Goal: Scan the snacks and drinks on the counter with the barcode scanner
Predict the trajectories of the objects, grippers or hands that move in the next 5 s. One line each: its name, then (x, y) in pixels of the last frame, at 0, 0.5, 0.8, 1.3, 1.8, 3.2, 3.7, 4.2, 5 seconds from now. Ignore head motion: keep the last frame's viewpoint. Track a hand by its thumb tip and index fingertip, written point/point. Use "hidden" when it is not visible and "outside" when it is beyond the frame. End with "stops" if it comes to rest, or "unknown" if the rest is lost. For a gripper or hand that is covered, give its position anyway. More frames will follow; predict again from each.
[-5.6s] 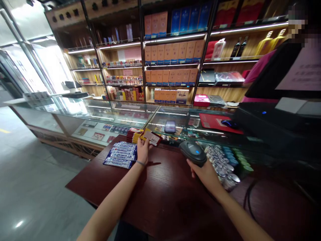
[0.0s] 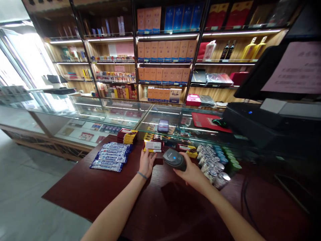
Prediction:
black handheld barcode scanner: (175, 160) (179, 157) (192, 148) (242, 137) (277, 138) (215, 146) (203, 149) (193, 152) (176, 160)
red and yellow snack packet: (153, 146) (155, 146) (162, 148) (186, 146) (192, 148) (188, 147) stops
red and yellow snack packet: (128, 132) (128, 132) (128, 132) (128, 132) (128, 132) (128, 132) (130, 132) (129, 132) (149, 144)
left hand: (148, 147)/(148, 147) (150, 148)/(149, 147) (160, 152)/(156, 146) (185, 151)/(186, 147) (195, 154)/(196, 155) (144, 141)/(146, 132) (132, 139)/(135, 132) (131, 136)/(133, 129) (145, 147)/(145, 146)
right hand: (175, 169)/(176, 157) (179, 167)/(179, 155) (189, 156)/(192, 149) (230, 145)/(235, 144) (258, 144)/(263, 150) (203, 153)/(207, 152) unknown

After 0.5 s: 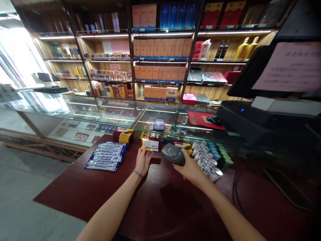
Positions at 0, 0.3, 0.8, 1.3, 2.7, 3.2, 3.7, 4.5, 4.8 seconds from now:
black handheld barcode scanner: (174, 155) (187, 145) (233, 133) (264, 134) (208, 142) (196, 146) (187, 149) (171, 158) (171, 160)
red and yellow snack packet: (150, 145) (157, 147) (181, 144) (187, 145) (183, 144) stops
red and yellow snack packet: (123, 131) (123, 131) (123, 131) (123, 131) (123, 131) (126, 131) (125, 131) (145, 143) (145, 144)
left hand: (146, 146)/(145, 146) (156, 150)/(151, 145) (180, 149)/(181, 145) (190, 152)/(191, 152) (140, 140)/(142, 131) (128, 138)/(131, 131) (127, 135)/(128, 128) (141, 146)/(140, 145) (141, 146)/(141, 144)
right hand: (174, 164)/(174, 153) (183, 153)/(187, 146) (222, 141)/(226, 140) (247, 140)/(251, 146) (196, 149)/(200, 149) unknown

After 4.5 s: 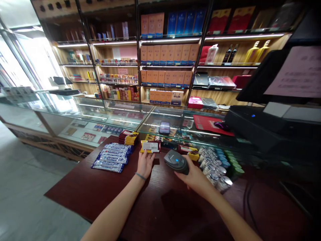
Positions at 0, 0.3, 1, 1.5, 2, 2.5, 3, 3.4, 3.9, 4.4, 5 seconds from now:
black handheld barcode scanner: (177, 162) (176, 165) (193, 152) (252, 144) (286, 144) (291, 145) (287, 145) (239, 146) (194, 154) (194, 154) (198, 152)
red and yellow snack packet: (150, 146) (150, 146) (153, 148) (171, 140) (191, 149) (190, 148) stops
red and yellow snack packet: (129, 133) (129, 133) (129, 133) (129, 133) (129, 133) (129, 133) (129, 133) (129, 133) (132, 134) (131, 136) (161, 146)
left hand: (146, 148)/(146, 148) (146, 149)/(146, 147) (151, 150)/(148, 147) (171, 144)/(171, 142) (193, 155)/(196, 154) (193, 157)/(198, 153) (190, 152)/(194, 145) (153, 141)/(157, 134) (134, 142)/(137, 134) (132, 141)/(137, 137) (155, 147)/(155, 144)
right hand: (176, 171)/(177, 160) (177, 175)/(175, 166) (190, 161)/(191, 151) (237, 150)/(242, 152) (264, 150)/(269, 163) (270, 149)/(274, 162) (262, 149)/(268, 163) (220, 153)/(227, 164) (185, 161)/(191, 171) (185, 162)/(192, 172) (189, 158)/(192, 159)

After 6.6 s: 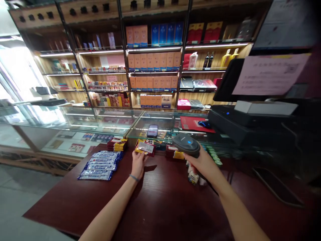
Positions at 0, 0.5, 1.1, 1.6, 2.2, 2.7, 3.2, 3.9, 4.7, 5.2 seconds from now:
black handheld barcode scanner: (187, 145) (219, 137) (239, 137) (233, 137) (192, 145) (169, 155) (175, 151) (166, 157) (165, 157) (194, 141)
red and yellow snack packet: (145, 147) (170, 145) (181, 147) (181, 146) (176, 147) stops
red and yellow snack packet: (117, 141) (117, 141) (117, 141) (117, 141) (117, 141) (119, 141) (117, 138) (137, 150) (137, 150) (149, 142)
left hand: (145, 151)/(140, 149) (170, 148)/(168, 144) (185, 155)/(183, 151) (182, 155)/(181, 147) (129, 147)/(129, 139) (121, 148)/(125, 143) (117, 142)/(118, 136) (133, 153)/(131, 152) (135, 153)/(131, 150) (147, 145)/(144, 144)
right hand: (182, 153)/(185, 146) (209, 146)/(213, 143) (225, 144)/(233, 153) (220, 143)/(226, 153) (182, 152)/(188, 154) (164, 163)/(168, 159) (169, 159)/(175, 159) (164, 166)/(166, 155) (165, 167)/(166, 157) (188, 149)/(192, 145)

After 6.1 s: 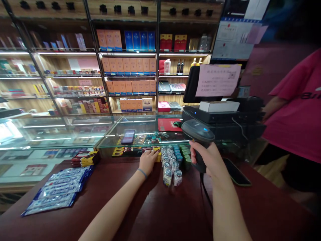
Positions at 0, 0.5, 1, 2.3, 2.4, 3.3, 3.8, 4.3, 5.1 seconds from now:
black handheld barcode scanner: (198, 135) (195, 135) (167, 143) (130, 166) (131, 164) (131, 176) (131, 171) (156, 145) (192, 134)
red and yellow snack packet: (85, 155) (85, 155) (85, 155) (88, 156) (101, 156) (109, 161) (110, 161) (118, 149) (154, 149)
left hand: (157, 156)/(157, 153) (156, 157)/(156, 151) (118, 156)/(120, 148) (92, 159)/(95, 152) (99, 159)/(98, 154) (103, 165)/(99, 163) (105, 165)/(102, 163) (115, 152)/(113, 152) (156, 154)/(158, 154)
right hand: (188, 139)/(193, 147) (184, 140)/(190, 147) (156, 151)/(163, 161) (125, 177)/(129, 168) (126, 175)/(131, 167) (132, 186)/(131, 178) (132, 183)/(133, 173) (151, 153)/(157, 148) (183, 139)/(188, 144)

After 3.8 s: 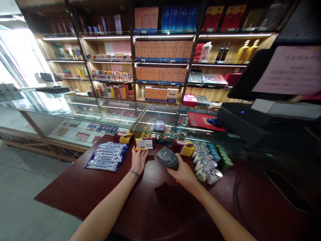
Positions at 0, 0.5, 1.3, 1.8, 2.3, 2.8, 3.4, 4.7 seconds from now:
black handheld barcode scanner: (168, 159) (203, 140) (264, 137) (256, 135) (217, 140) (174, 151) (171, 152) (166, 159)
red and yellow snack packet: (145, 144) (155, 135) (188, 142) (188, 143) (186, 143) stops
red and yellow snack packet: (123, 135) (123, 135) (123, 135) (123, 135) (123, 135) (123, 135) (125, 136) (144, 142)
left hand: (141, 146)/(138, 144) (153, 138)/(149, 137) (189, 148)/(191, 149) (188, 151)/(192, 142) (161, 142)/(161, 132) (131, 143)/(132, 133) (128, 141)/(131, 138) (138, 144)/(138, 142)
right hand: (169, 169)/(170, 161) (198, 147)/(202, 143) (249, 141)/(252, 148) (240, 139)/(244, 149) (203, 144)/(207, 156) (167, 158)/(171, 161) (165, 160)/(170, 163) (166, 168)/(165, 160)

